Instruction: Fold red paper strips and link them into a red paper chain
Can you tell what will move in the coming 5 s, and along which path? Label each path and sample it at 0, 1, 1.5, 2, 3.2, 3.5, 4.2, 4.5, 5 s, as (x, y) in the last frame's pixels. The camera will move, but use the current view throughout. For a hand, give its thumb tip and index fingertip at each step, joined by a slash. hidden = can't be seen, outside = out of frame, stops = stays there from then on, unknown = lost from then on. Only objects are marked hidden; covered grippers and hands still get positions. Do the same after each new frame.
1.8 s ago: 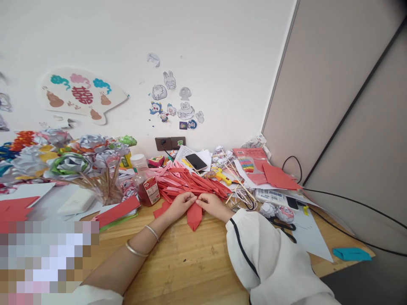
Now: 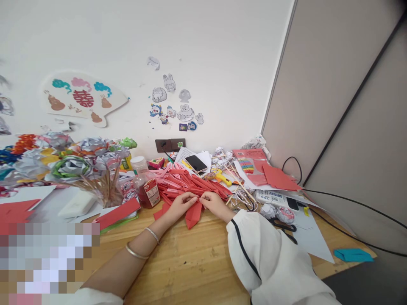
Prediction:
left hand: (198, 199)/(199, 199) (198, 202)/(198, 200) (198, 201)/(198, 200) (197, 201)/(198, 200) (196, 199)/(195, 205) (196, 200)/(193, 207) stops

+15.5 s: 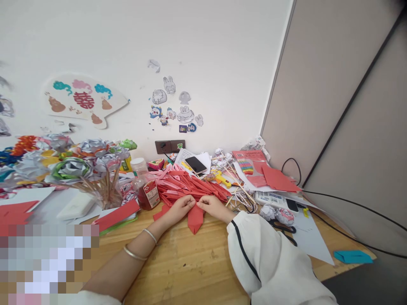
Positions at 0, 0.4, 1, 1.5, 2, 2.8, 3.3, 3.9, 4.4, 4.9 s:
right hand: (198, 204)/(200, 209) (198, 203)/(201, 209) (197, 211)/(198, 209) (198, 208)/(198, 209) (198, 205)/(200, 211) (198, 208)/(199, 211) (198, 214)/(199, 211) (199, 208)/(199, 211) stops

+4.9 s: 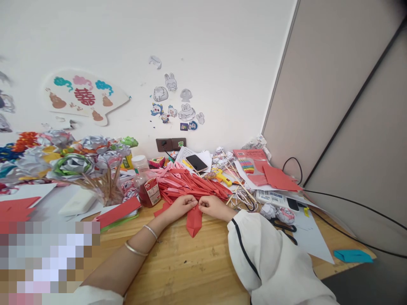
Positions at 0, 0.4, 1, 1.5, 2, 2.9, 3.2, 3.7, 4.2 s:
left hand: (197, 202)/(196, 207) (196, 210)/(199, 205) (197, 207)/(198, 209) (198, 208)/(198, 209) (198, 206)/(197, 208) (197, 201)/(196, 203) (194, 198)/(195, 204) (196, 201)/(195, 205) (197, 201)/(196, 205)

